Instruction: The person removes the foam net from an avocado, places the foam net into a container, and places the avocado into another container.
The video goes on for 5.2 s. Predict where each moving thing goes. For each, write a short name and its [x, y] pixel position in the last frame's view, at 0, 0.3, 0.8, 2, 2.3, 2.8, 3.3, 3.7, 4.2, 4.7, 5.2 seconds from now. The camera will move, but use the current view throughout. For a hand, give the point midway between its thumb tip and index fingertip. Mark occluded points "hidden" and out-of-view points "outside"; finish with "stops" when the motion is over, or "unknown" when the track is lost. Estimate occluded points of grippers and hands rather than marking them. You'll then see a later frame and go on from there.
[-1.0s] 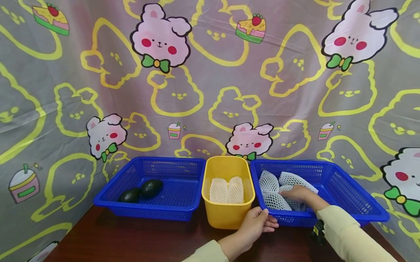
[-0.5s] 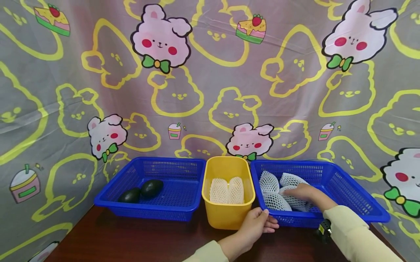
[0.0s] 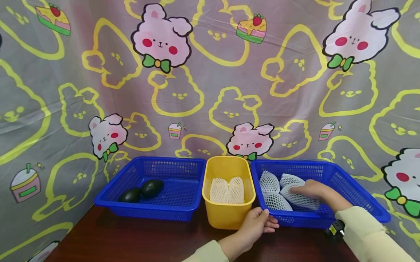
dark green avocado: [299, 197] [301, 194] [298, 186] [277, 194] [270, 201] [252, 219] [238, 234] [231, 240] [227, 243] stops
white foam net: [300, 198] [303, 194] [298, 187] [275, 193] [268, 201] [250, 218] [236, 234] [230, 240] [226, 243] stops
left hand: [271, 214] [271, 214] [271, 216] [250, 224] [239, 222] [223, 224] [211, 227] [208, 232] [208, 240] [209, 241] [212, 237]
right hand: [298, 190] [302, 186] [301, 181] [277, 192] [268, 202] [251, 220] [237, 235] [231, 243] [227, 245] stops

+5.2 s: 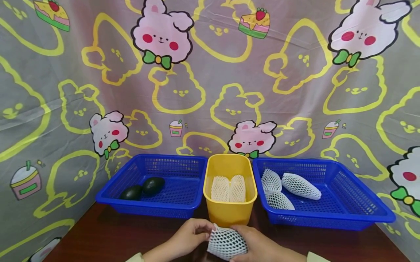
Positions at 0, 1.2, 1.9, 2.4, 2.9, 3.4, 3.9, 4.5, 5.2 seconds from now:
dark green avocado: [229, 243] [231, 244] [231, 244] [230, 243] [229, 243] [225, 242] [216, 238] [213, 239] [213, 240]
left hand: [213, 236] [218, 242] [221, 242] [223, 242] [223, 243] [219, 242] [214, 240] [212, 242] [212, 243]
right hand: [228, 247] [236, 245] [241, 247] [240, 248] [241, 249] [241, 247] [241, 245] stops

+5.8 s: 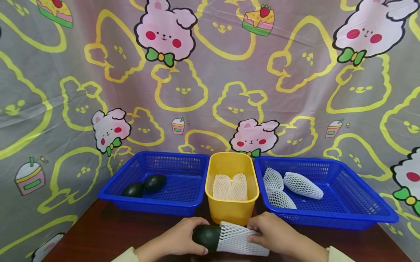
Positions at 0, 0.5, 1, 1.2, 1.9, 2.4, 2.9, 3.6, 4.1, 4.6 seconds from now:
dark green avocado: [209, 237] [201, 233] [202, 232] [201, 231] [199, 230] [199, 230] [197, 229] [194, 223] [184, 204] [169, 184]
white foam net: [241, 239] [247, 229] [245, 189] [242, 176] [230, 173] [227, 178] [226, 181] [229, 182] stops
left hand: [209, 240] [201, 237] [201, 236] [201, 236] [199, 235] [199, 234] [197, 233] [195, 226] [184, 207] [170, 187]
right hand: [248, 240] [253, 229] [251, 192] [248, 180] [232, 179] [227, 181] [229, 184] [231, 181] [223, 174] [208, 184]

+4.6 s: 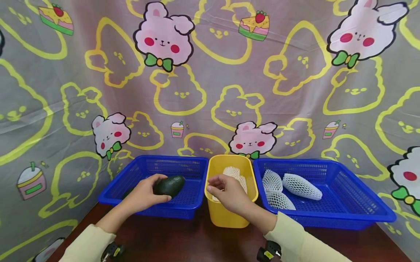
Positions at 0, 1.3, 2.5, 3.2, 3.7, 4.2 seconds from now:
dark green avocado: [169, 186] [154, 188] hidden hidden hidden [149, 200]
left hand: [169, 189] [153, 192] unknown
right hand: [207, 186] [192, 214] stops

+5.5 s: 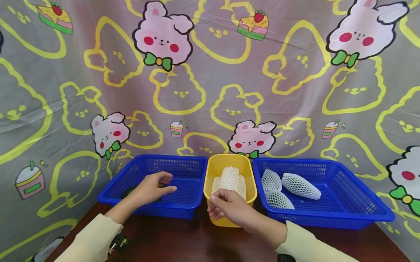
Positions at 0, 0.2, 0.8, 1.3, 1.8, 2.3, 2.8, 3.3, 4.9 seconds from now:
left hand: [174, 183] [181, 186] [208, 200] [235, 212] [255, 230] [269, 227] [274, 221] [273, 215] [272, 214]
right hand: [209, 201] [217, 194] [241, 179] [260, 174] [273, 175] [280, 183] [283, 189] [282, 197] [274, 205]

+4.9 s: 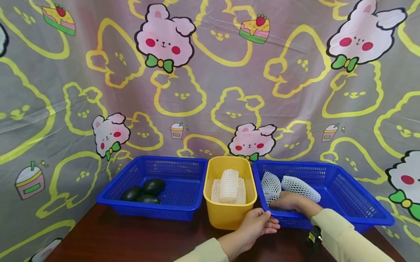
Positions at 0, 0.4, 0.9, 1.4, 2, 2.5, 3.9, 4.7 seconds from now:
avocado in white foam net: [281, 206] [283, 204] [289, 202] [296, 196] [298, 189] [290, 191] [242, 230] [229, 243]
left hand: [272, 216] [272, 216] [272, 216] [272, 216] [272, 218] [269, 222] [218, 224] [208, 235]
right hand: [274, 207] [278, 201] [283, 197] [291, 191] [294, 186] [286, 189] [242, 232] [231, 246]

